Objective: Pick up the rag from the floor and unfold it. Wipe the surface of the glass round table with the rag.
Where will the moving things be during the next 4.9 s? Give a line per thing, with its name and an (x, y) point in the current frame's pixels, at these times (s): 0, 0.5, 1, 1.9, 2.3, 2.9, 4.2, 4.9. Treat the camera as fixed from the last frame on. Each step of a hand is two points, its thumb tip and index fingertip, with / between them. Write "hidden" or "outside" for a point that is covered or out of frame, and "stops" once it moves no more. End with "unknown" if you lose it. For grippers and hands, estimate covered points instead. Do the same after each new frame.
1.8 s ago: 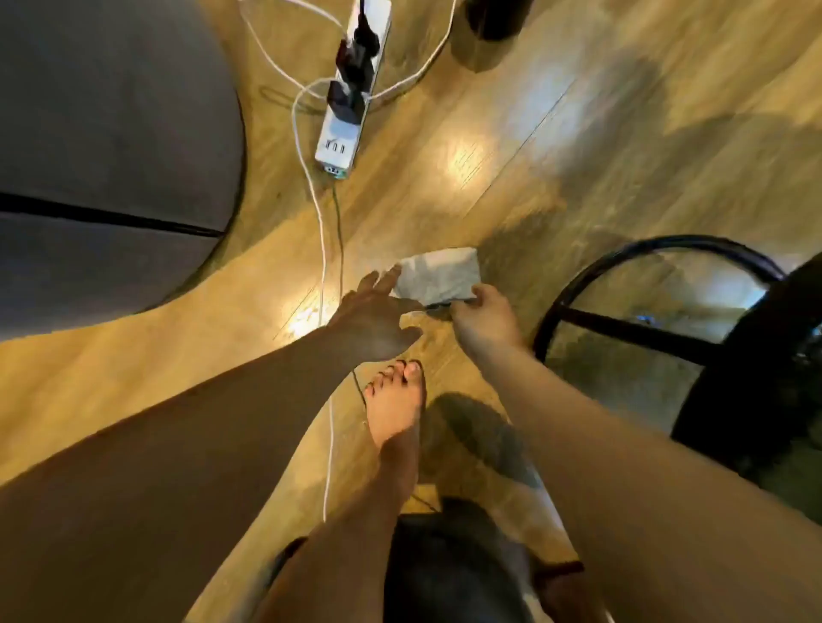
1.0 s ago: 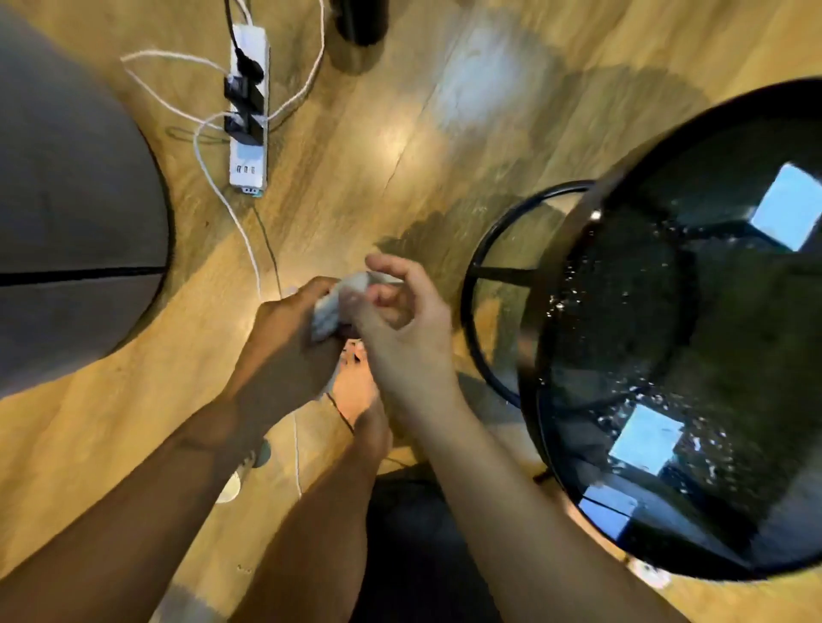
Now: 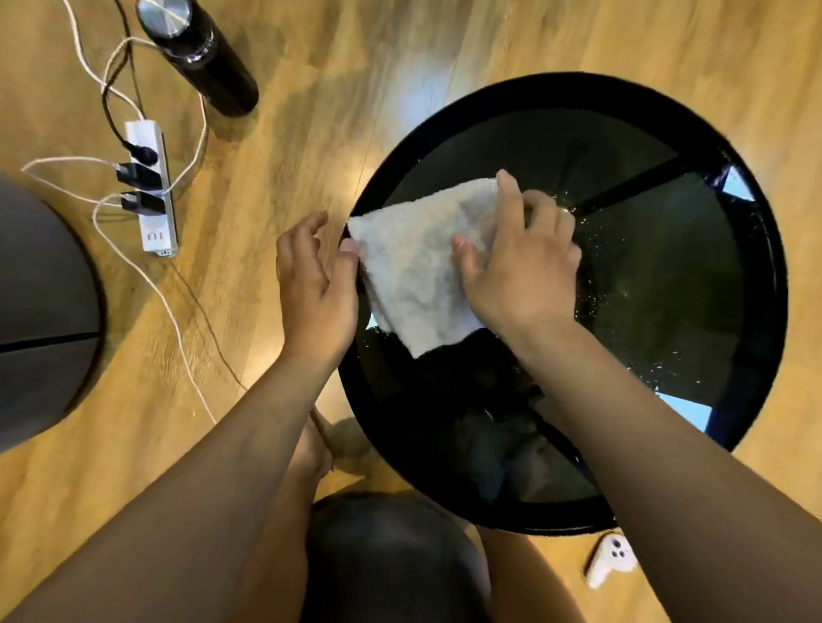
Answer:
light grey rag: (430, 261) (437, 222) (417, 200) (384, 323) (435, 194) (394, 397) (396, 414) (331, 344)
left hand: (350, 244)/(337, 221) (348, 242)/(336, 212) (334, 242)/(334, 221) (276, 214)/(331, 216) (288, 232)/(345, 215) (291, 230)/(344, 210) (302, 364)/(291, 323) (289, 376)/(316, 344)
right hand: (463, 237)/(502, 190) (427, 245)/(431, 190) (397, 231)/(409, 196) (369, 366)/(376, 339) (441, 194)/(441, 160) (392, 400)/(384, 372) (377, 416)/(390, 391) (312, 360)/(333, 340)

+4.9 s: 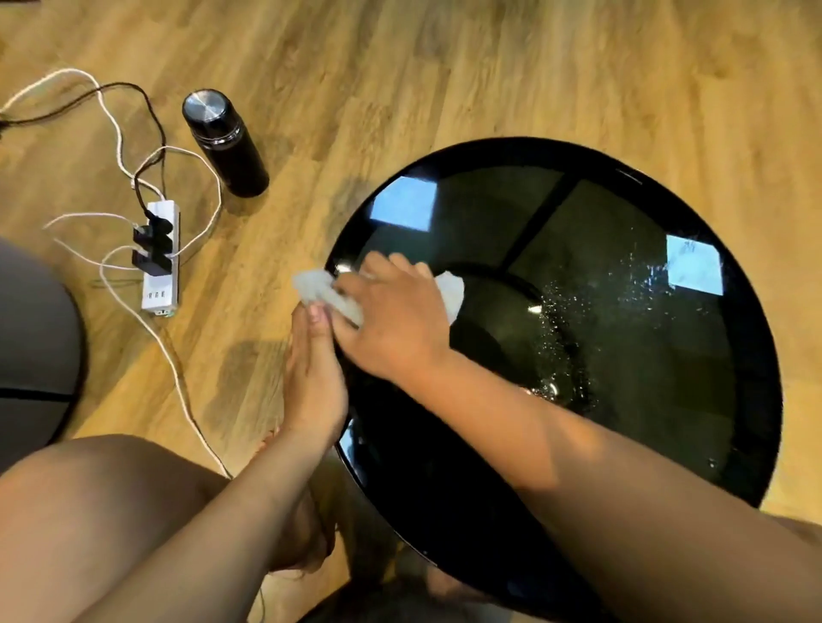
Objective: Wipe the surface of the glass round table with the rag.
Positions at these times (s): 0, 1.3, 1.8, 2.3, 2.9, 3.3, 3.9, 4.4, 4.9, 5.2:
light grey rag: (353, 298) (452, 279) (606, 222) (614, 295) (556, 305) (664, 301) (479, 424) (751, 337) (463, 455) (670, 459)
left hand: (315, 305)/(339, 295) (345, 319)/(327, 284) (350, 315)/(329, 274) (375, 381)/(349, 332) (396, 277)/(373, 238) (424, 325)/(400, 279) (437, 326)/(418, 274) (461, 344)/(446, 289) (471, 356)/(450, 292) (433, 390)/(412, 330)
right hand: (334, 309)/(354, 301) (435, 280)/(445, 259) (589, 236)/(606, 235) (617, 312)/(630, 289) (550, 313)/(569, 294) (669, 315)/(689, 296) (433, 441)/(454, 414) (762, 361)/(790, 354) (448, 478)/(472, 455) (707, 474)/(719, 466)

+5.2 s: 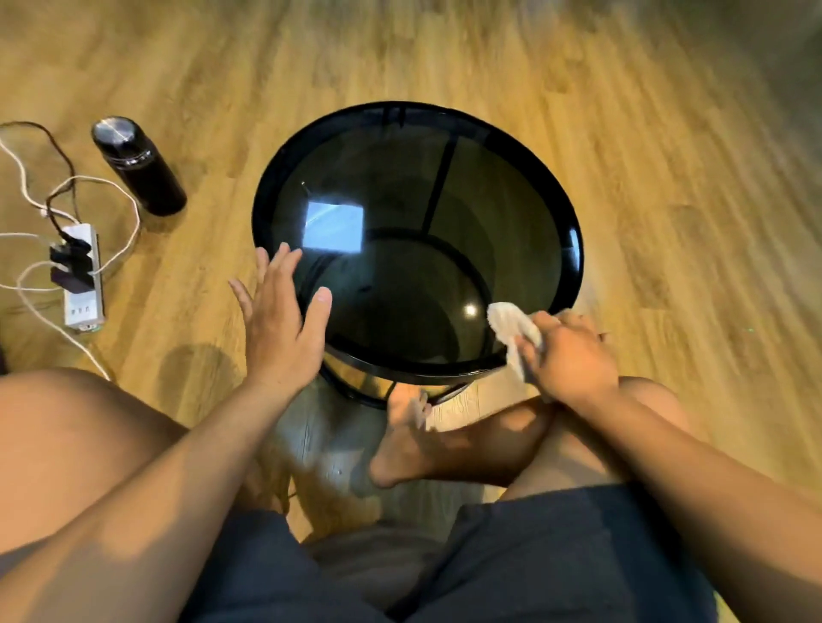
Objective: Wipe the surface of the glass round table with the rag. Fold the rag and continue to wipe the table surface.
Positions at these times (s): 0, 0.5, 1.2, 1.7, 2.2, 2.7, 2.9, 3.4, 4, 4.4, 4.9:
light grey rag: (514, 334) (477, 360) (418, 359) (409, 317) (415, 224) (374, 300) (337, 296) (340, 269) (313, 151) (372, 318) (270, 145)
left hand: (321, 288)/(303, 253) (491, 346)/(471, 334) (376, 334)/(371, 334) (302, 251)/(275, 234) (317, 284)/(327, 262) (310, 331)/(323, 331) (281, 328)/(292, 333) (264, 200)/(256, 184) (255, 201)/(240, 186) (249, 187)/(239, 175) (248, 191)/(234, 182)
right hand: (534, 335)/(545, 331) (511, 311)/(451, 323) (426, 301)/(416, 300) (513, 310)/(522, 315) (513, 280)/(507, 267) (444, 275)/(437, 253) (312, 371)/(281, 328) (301, 288)/(305, 245) (282, 177)/(283, 150) (351, 330)/(346, 307) (264, 137)/(277, 130)

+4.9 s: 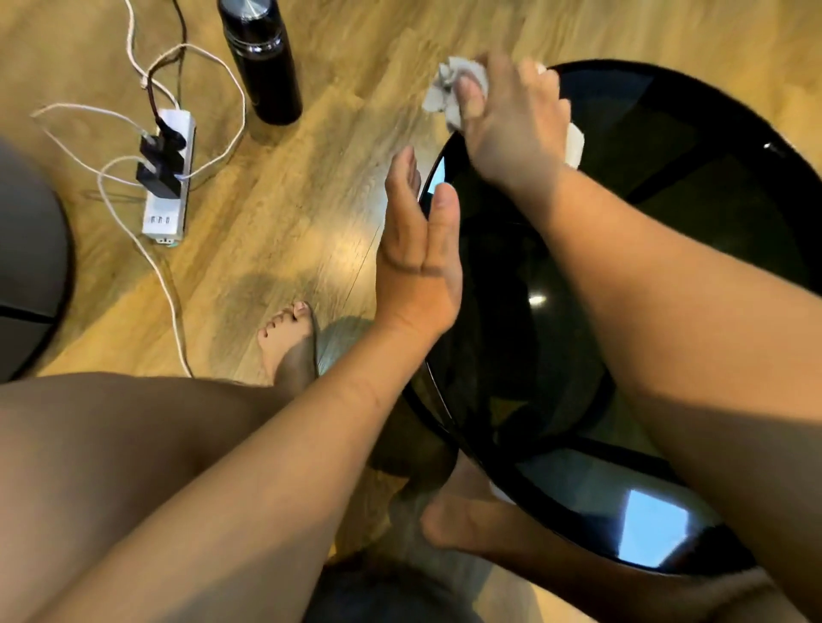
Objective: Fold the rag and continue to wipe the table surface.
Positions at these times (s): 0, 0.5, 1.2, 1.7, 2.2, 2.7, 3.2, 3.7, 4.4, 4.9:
light grey rag: (465, 96) (589, 504) (577, 75) (639, 524) (650, 94) (687, 308) (704, 214) (718, 170) (764, 183) outside
left hand: (439, 187)/(407, 152) (515, 231)/(497, 170) (535, 260)/(513, 194) (605, 343)/(596, 268) (608, 362)/(591, 288) (610, 355)/(593, 284) (603, 364)/(584, 292) (602, 359)/(583, 294) (598, 366)/(580, 293) (613, 358)/(596, 286)
right hand: (466, 83)/(481, 72) (560, 553)/(561, 501) (577, 73)/(595, 55) (619, 547)/(620, 491) (662, 97)/(676, 74) (677, 348)/(684, 311) (713, 218)/(721, 193) (720, 195)/(727, 174) (772, 187)/(783, 174) outside

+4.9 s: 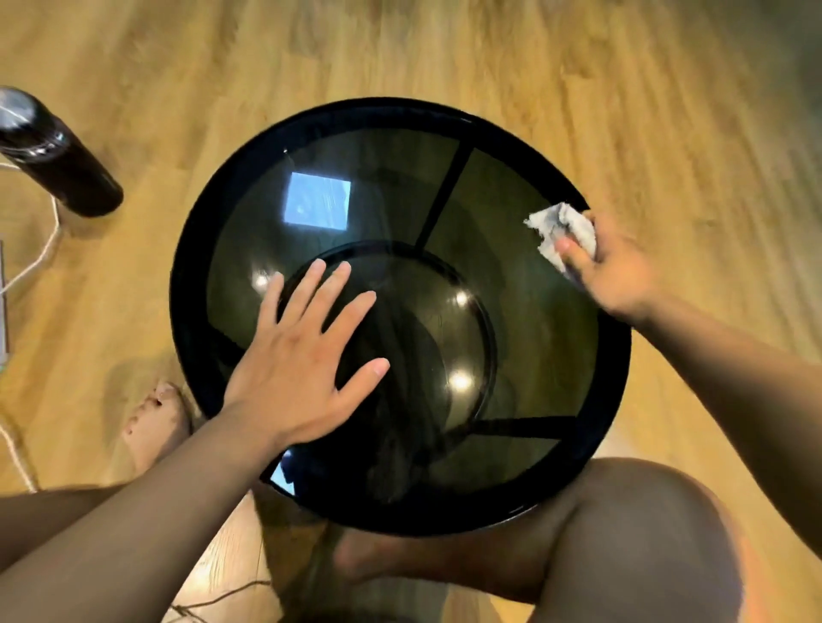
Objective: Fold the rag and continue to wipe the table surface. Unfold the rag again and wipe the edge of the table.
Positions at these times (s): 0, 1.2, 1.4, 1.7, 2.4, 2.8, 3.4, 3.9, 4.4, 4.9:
light grey rag: (563, 235) (392, 578) (402, 602) (386, 622) (388, 432) (324, 190) (341, 238) (340, 176) (552, 70) (477, 151)
left hand: (380, 356)/(365, 296) (365, 567)/(348, 508) outside/(383, 588) outside/(338, 559) (190, 328)/(159, 294) (178, 342)/(166, 303) (131, 320)/(147, 292) (183, 295)/(158, 259) (186, 299)/(167, 263) (182, 302)/(170, 266)
right hand: (558, 252)/(572, 245) (406, 575)/(407, 474) (478, 532)/(436, 472) (440, 565)/(427, 508) (353, 453)/(360, 380) (328, 150)/(334, 118) (352, 253)/(373, 218) (361, 197)/(378, 165) (546, 72)/(581, 45) (471, 128)/(503, 131)

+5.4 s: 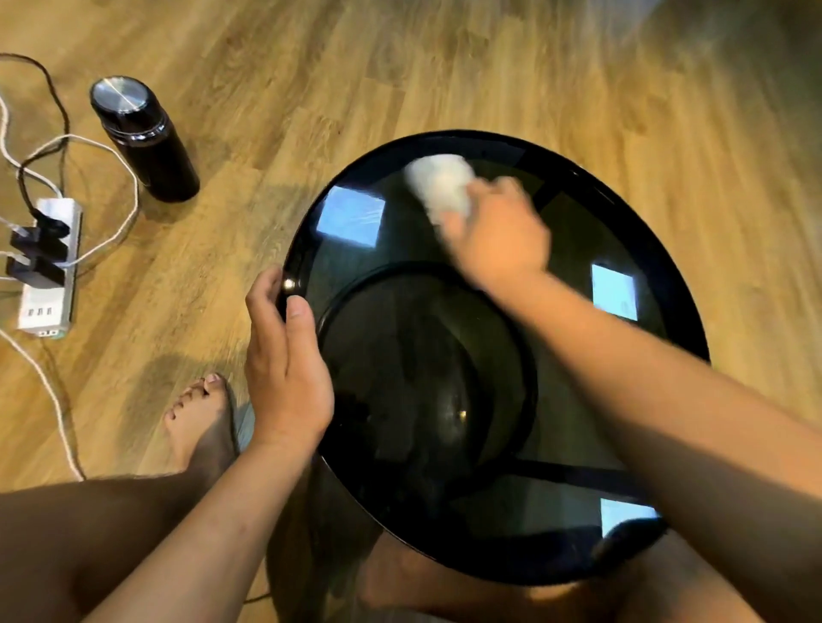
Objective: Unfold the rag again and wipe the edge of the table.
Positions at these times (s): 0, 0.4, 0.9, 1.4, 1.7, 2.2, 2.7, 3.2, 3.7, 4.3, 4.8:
light grey rag: (444, 190) (529, 254) (680, 321) (320, 394) (665, 387) (453, 505) (259, 222) (243, 374) (310, 206) (264, 302) (297, 473)
left hand: (292, 304)/(280, 267) (288, 298)/(277, 265) (289, 312)/(269, 279) (255, 283)/(319, 280) (264, 300)/(318, 286) (247, 310)/(315, 308) (137, 382)/(205, 372) (255, 442)/(278, 414) (165, 388)/(177, 372) (218, 360)/(268, 341) (131, 365)/(158, 337)
right hand: (491, 220)/(510, 213) (494, 262)/(514, 272) (678, 329)/(689, 326) (320, 461)/(339, 411) (680, 423)/(682, 393) (412, 523)/(432, 490) (269, 236)/(235, 172) (234, 391)/(274, 356) (285, 215)/(326, 189) (248, 307)/(265, 274) (269, 470)/(299, 425)

